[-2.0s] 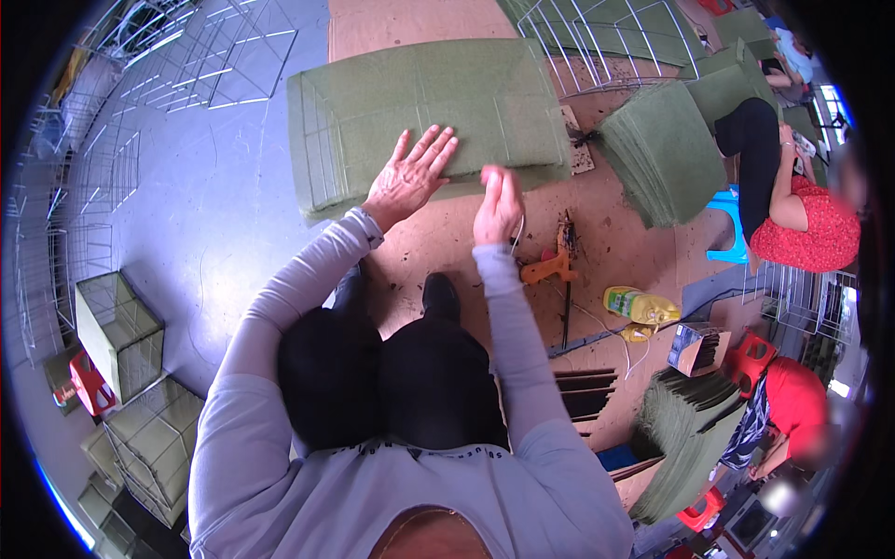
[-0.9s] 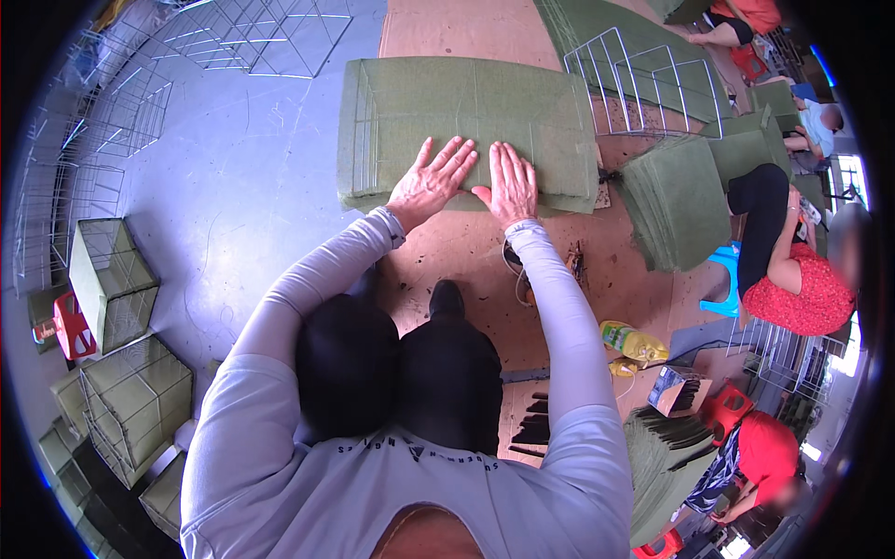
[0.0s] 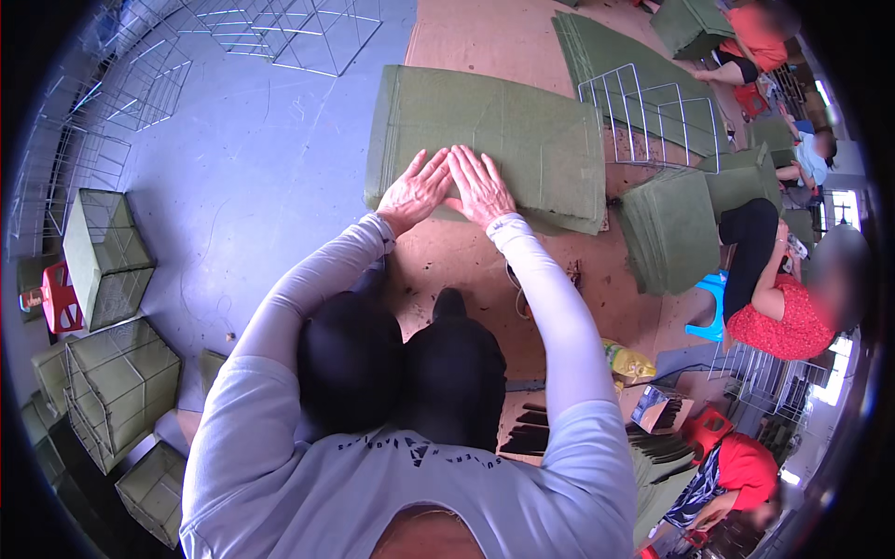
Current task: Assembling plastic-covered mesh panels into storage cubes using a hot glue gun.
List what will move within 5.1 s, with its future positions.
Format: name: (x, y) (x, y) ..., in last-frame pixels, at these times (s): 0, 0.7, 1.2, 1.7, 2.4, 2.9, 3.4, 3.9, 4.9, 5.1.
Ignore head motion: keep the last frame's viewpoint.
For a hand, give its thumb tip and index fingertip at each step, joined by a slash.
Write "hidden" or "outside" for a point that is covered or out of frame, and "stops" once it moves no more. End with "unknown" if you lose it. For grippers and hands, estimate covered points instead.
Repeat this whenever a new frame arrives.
left hand: (443, 201)/(457, 162) (416, 192)/(427, 162) (405, 194)/(421, 162) (404, 191)/(420, 161) (445, 200)/(455, 156) (438, 202)/(452, 156) (408, 196)/(415, 153) (422, 208)/(415, 150) (375, 190)/(379, 194) (378, 187)/(382, 192)
right hand: (452, 205)/(461, 156) (423, 204)/(427, 156) (419, 207)/(429, 159) (470, 200)/(483, 158) (467, 206)/(487, 157) (508, 209)/(528, 166) (448, 205)/(463, 154) (444, 201)/(458, 154) (592, 214)/(591, 210) (591, 219)/(591, 215)

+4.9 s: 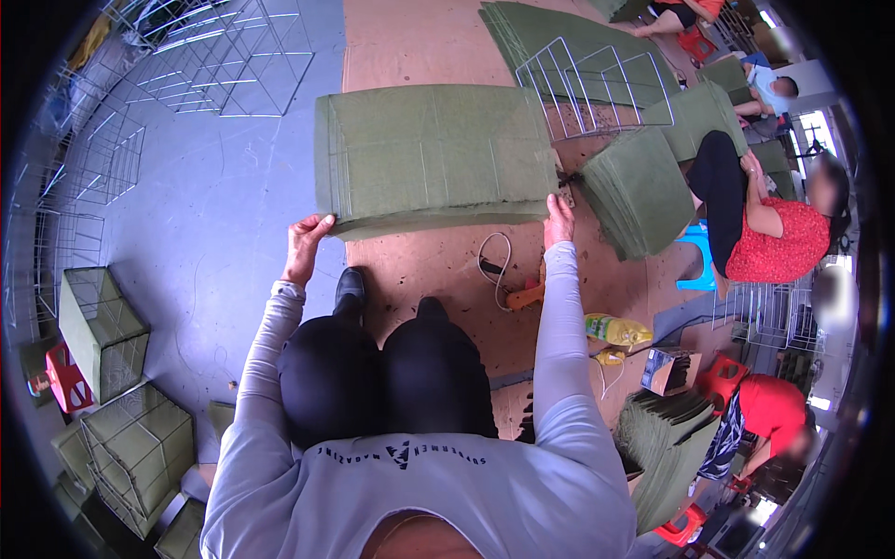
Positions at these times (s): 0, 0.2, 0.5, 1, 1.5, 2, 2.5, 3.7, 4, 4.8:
green fabric-covered wire cube: (435, 157) (442, 156) (439, 155) (463, 125) (460, 167) (447, 194) stops
left hand: (332, 219)/(338, 222) (334, 217)/(339, 220) (324, 211)/(330, 219) (322, 200)/(334, 203) (335, 195)/(328, 168) (367, 262)/(369, 246) (363, 264)/(364, 239) (375, 251)/(378, 239) (377, 246)/(387, 226) (360, 260)/(366, 234)
right hand: (551, 195)/(550, 191) (552, 201)/(551, 196) (553, 193)/(554, 188) (544, 40)/(542, 37) (378, 233)/(386, 225) (430, 260)/(431, 236) (392, 250)/(400, 240) (389, 254)/(398, 239) (393, 256)/(399, 229) (379, 241)/(391, 229)

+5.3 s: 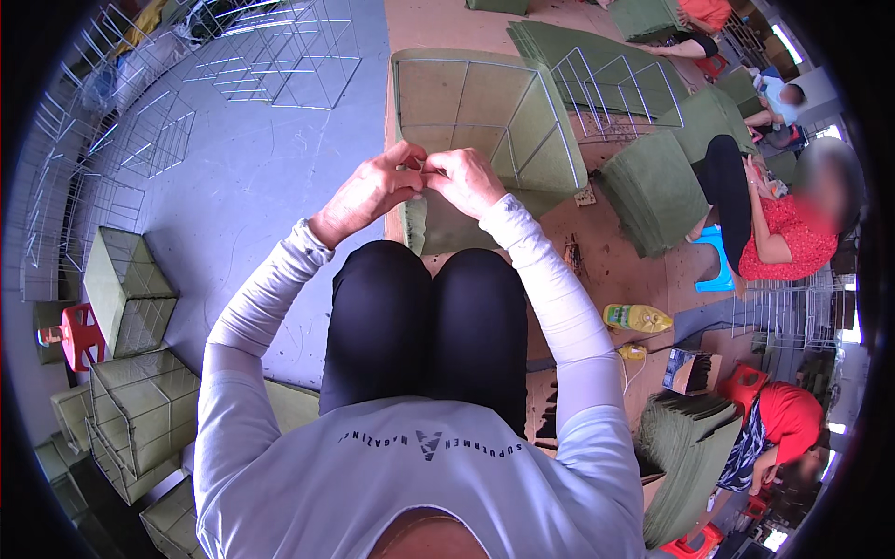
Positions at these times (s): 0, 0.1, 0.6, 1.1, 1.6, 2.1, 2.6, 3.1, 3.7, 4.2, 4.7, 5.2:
orange hot glue gun: (572, 254) (572, 254) (572, 254) (572, 254) (572, 254) (572, 254) (572, 254) (572, 254) (572, 254) (572, 254) (592, 235) (599, 200)
right hand: (423, 179)/(427, 174) (426, 178)/(427, 174) (598, 210)/(595, 202) (436, 190)/(443, 178) (427, 178)/(435, 172) (424, 180)/(433, 173) (424, 181)/(432, 175) (422, 194)/(424, 180) (565, 173)/(565, 165) (539, 307)/(546, 314) (564, 282)/(563, 288) (602, 294)/(612, 252)

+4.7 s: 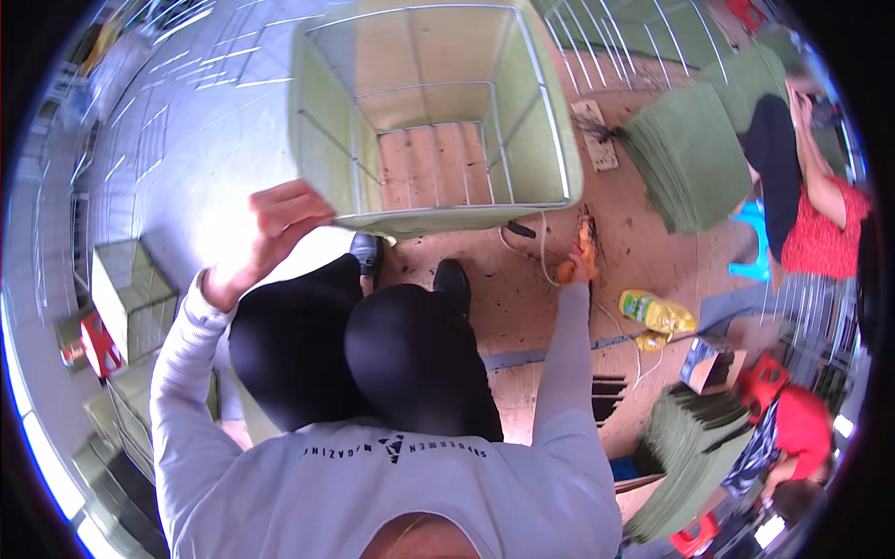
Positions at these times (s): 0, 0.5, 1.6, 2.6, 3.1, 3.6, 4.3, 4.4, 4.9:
green fabric-covered wire cube: (434, 120) (401, 132) (380, 134) (389, 130) (388, 131) (388, 132) (413, 129) (420, 124) (403, 127)
orange hot glue gun: (583, 252) (446, 474) (142, 445) (267, 364) (267, 371) (319, 345) (571, 266) (577, 253) (492, 335)
left hand: (327, 219)/(327, 212) (333, 219)/(333, 194) (318, 228)/(314, 217) (305, 217)/(310, 207) (304, 228)/(308, 208) (311, 217)/(306, 207) (293, 225)/(285, 217) (301, 222)/(295, 213) (312, 226)/(304, 213)
right hand: (570, 254)/(570, 259) (594, 320)/(616, 259) (464, 303)/(469, 260) (460, 293)/(455, 270) (448, 299)/(448, 268) (457, 300)/(460, 268) (562, 257)/(563, 249) (570, 247)/(566, 242) (405, 231)/(406, 203)

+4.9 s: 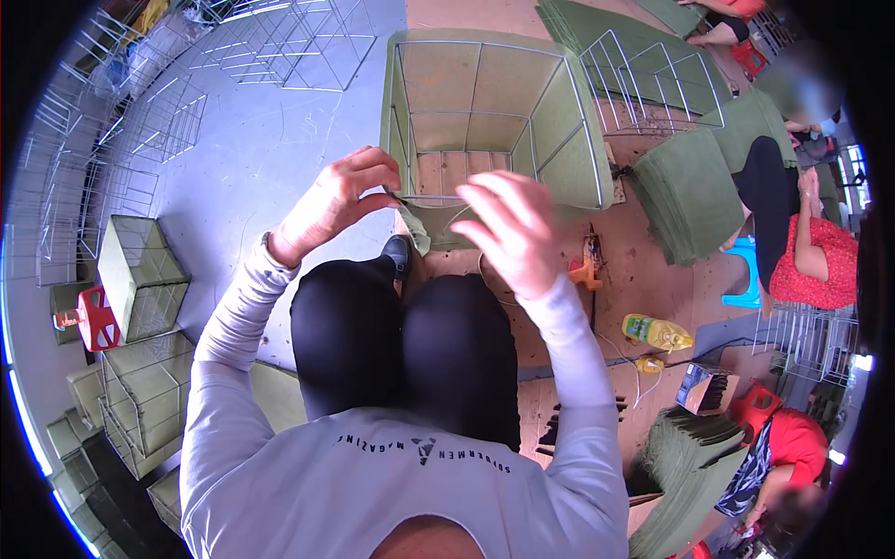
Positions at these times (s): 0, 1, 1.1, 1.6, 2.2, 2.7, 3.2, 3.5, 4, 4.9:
left hand: (395, 204)/(392, 191) (373, 209)/(385, 202) (373, 206)/(382, 199) (389, 209)/(391, 201) (377, 216)/(383, 209) (381, 217)/(387, 210) (395, 202)/(398, 195) (396, 194)/(399, 187) (400, 182)/(402, 174) (409, 174)/(412, 158)
right hand: (477, 221)/(486, 195) (424, 194)/(434, 187) (420, 195)/(430, 189) (417, 192)/(429, 189) (395, 195)/(401, 186) (393, 184)/(396, 179) (396, 173)/(393, 171) (398, 167)/(391, 166) (398, 161)/(396, 160) (412, 192)/(423, 172)

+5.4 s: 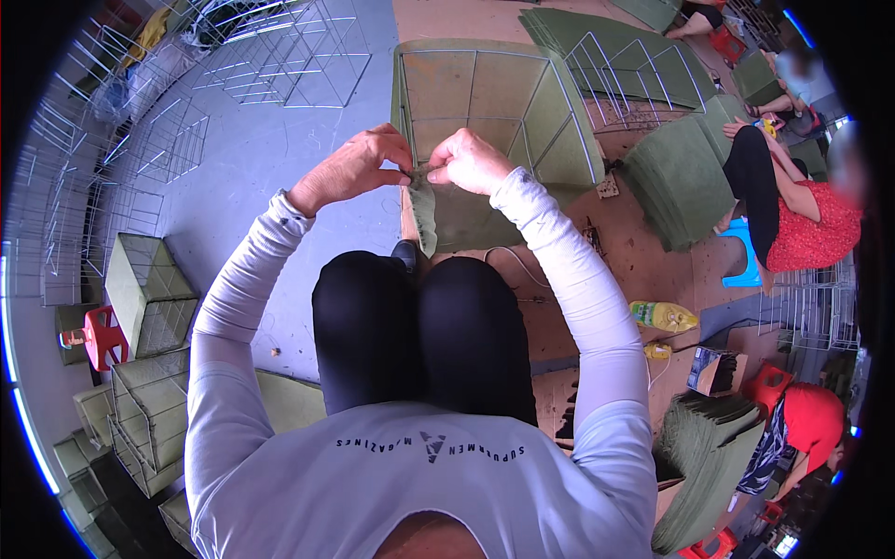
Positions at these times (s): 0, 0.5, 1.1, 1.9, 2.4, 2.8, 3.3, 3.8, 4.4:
right hand: (431, 179)/(433, 169) (429, 177)/(432, 171) (429, 176)/(430, 170) (429, 192)/(430, 186) (421, 182)/(428, 176) (424, 183)/(433, 179) (428, 172)/(436, 170) (428, 178)/(436, 175) (431, 187)/(435, 183)

